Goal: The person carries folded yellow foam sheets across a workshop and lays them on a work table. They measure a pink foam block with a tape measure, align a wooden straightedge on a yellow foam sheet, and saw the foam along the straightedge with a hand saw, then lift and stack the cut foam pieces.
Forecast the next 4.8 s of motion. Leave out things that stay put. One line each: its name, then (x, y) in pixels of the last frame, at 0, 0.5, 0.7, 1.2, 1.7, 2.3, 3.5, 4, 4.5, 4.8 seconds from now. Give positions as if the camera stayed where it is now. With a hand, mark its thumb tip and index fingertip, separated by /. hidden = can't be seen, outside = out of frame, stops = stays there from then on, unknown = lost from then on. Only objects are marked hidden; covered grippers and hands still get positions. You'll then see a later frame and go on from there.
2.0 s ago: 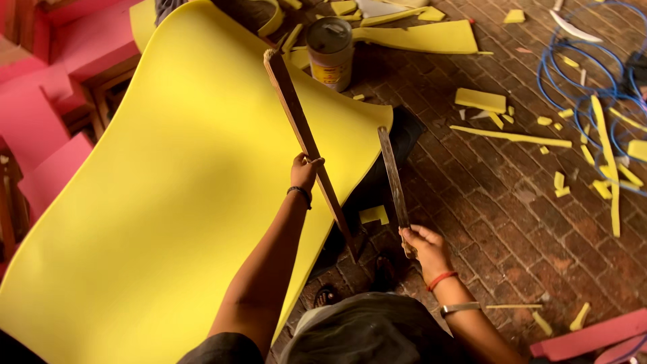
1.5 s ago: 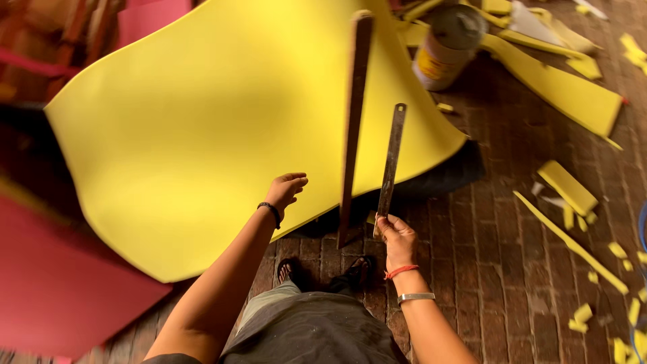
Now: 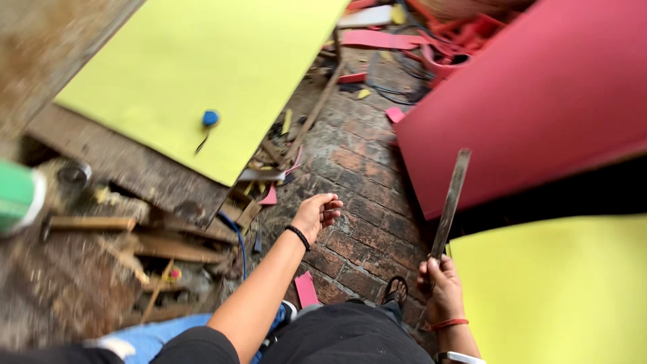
flat steel saw blade: (450, 207) (291, 158) (224, 167) (163, 167) (136, 166) (98, 226) (75, 254) (75, 254) hidden hidden
small blue tape measure: (210, 118) (210, 118) (210, 118) (210, 118) (210, 118) (194, 144) (60, 228) (62, 223) stops
left hand: (329, 194)/(335, 198) (254, 193)/(263, 193) (235, 183)/(244, 183) (187, 194)/(184, 194) (161, 174)/(168, 177) (133, 220)/(138, 228) (99, 218)/(79, 219) (203, 121)/(191, 113) (272, 59)/(271, 61) (279, 41)/(278, 46)
right hand: (433, 260)/(432, 260) (311, 194)/(310, 194) (255, 189)/(259, 190) (191, 183)/(192, 186) (185, 124)/(188, 129) (196, 150)/(182, 148) (189, 164)/(191, 167) (246, 97)/(246, 101) (329, 43)/(327, 45) (348, 33)/(346, 35)

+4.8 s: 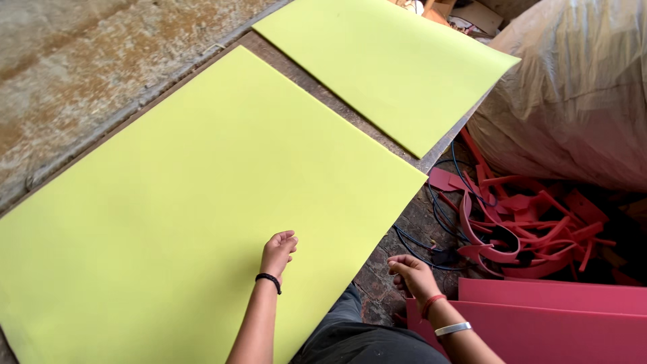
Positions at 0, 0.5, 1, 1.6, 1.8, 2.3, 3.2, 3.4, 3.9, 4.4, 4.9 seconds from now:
smaller yellow foam sheet: (389, 63) (389, 63) (384, 52) outside (502, 36) (489, 27) (453, 24) (453, 24) hidden hidden hidden
large yellow foam sheet: (197, 222) (197, 222) (197, 222) (197, 222) (197, 222) (197, 222) (197, 222) (220, 209) (201, 200) (188, 214) (126, 229)
left hand: (296, 239)/(295, 234) (350, 195)/(349, 195) (375, 164)/(370, 167) (405, 133)/(401, 134) (416, 128)/(413, 129) (392, 153)/(389, 155) (376, 170)/(371, 173) (366, 189)/(361, 193) (340, 176)/(320, 182) (273, 261)/(256, 256) outside
right hand: (393, 263)/(389, 262) (415, 182)/(416, 180) (417, 111)/(411, 123) outside/(626, 24) (588, 77)/(571, 75) (561, 58)/(545, 54) (388, 144)/(381, 154) (376, 166)/(370, 170) (329, 171)/(307, 159) (288, 190)/(277, 187) (237, 264)/(206, 251)

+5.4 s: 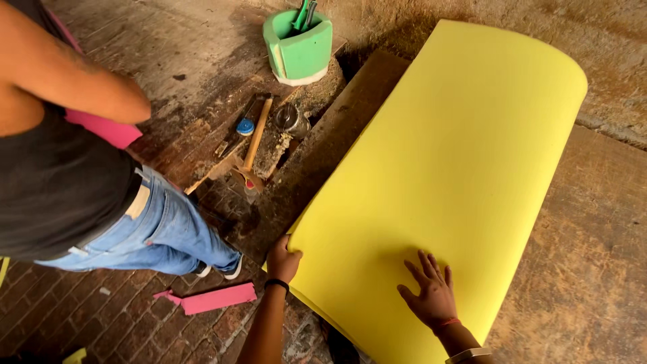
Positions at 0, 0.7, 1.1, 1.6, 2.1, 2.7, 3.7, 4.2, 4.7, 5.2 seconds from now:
large yellow foam sheet: (440, 187) (429, 203) (335, 318) hidden outside hidden outside stops
left hand: (297, 251)/(295, 238) (348, 239)/(346, 218) (357, 332)/(330, 277) outside outside outside outside outside outside outside
right hand: (399, 288)/(404, 260) (464, 266)/(478, 256) (372, 294)/(378, 281) outside outside outside outside outside outside outside

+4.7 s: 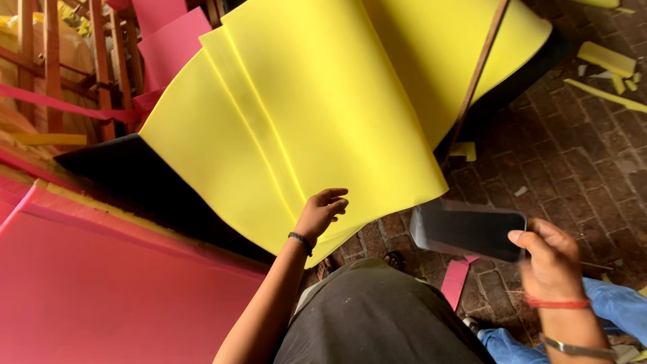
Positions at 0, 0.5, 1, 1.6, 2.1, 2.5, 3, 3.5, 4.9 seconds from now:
black smartphone: (470, 231) (431, 181) (407, 197) (409, 209) (414, 213) (413, 216) (405, 216) (409, 224) (433, 241)
left hand: (344, 202)/(345, 191) (343, 203)/(343, 193) (336, 210)/(337, 200) (345, 210)/(347, 200) (344, 213)/(346, 202) (342, 214)/(345, 203) (343, 213)/(346, 202) (350, 200)/(360, 196) (413, 221)/(415, 182)
right hand: (514, 240)/(511, 235) (434, 193)/(419, 163) (424, 209)/(402, 186) (430, 237)/(419, 202) (429, 236)/(420, 214) (415, 225)/(404, 212) (415, 240)/(408, 211) (417, 248)/(409, 222) (429, 288)/(421, 231)

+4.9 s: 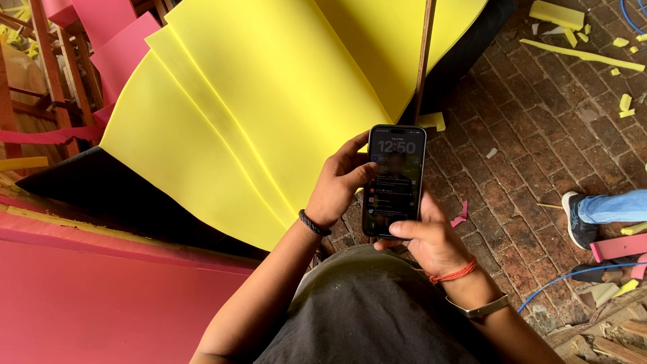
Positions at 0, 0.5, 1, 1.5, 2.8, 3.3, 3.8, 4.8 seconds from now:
black smartphone: (394, 182) (419, 183) (437, 190) (450, 195) (423, 273) hidden hidden hidden
left hand: (374, 166)/(375, 131) (399, 158)/(400, 135) (446, 170)/(432, 128) (451, 185)/(447, 132) (435, 179)/(451, 193) (520, 287)/(531, 292) outside (526, 224)/(532, 234)
right hand: (392, 222)/(383, 175) (429, 214)/(422, 170) (444, 214)/(435, 179) (454, 223)/(446, 187) (417, 270)/(415, 260) outside outside (459, 284)/(468, 281)

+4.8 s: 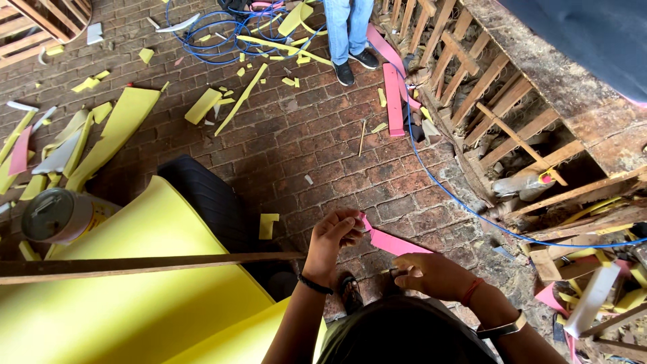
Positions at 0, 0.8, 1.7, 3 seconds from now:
left hand: (349, 220)/(358, 215) (341, 195)/(348, 189) (373, 134)/(373, 131) (279, 129)/(279, 127)
right hand: (397, 282)/(395, 265) (396, 236)/(394, 228) (412, 144)/(403, 144) (305, 113)/(300, 119)

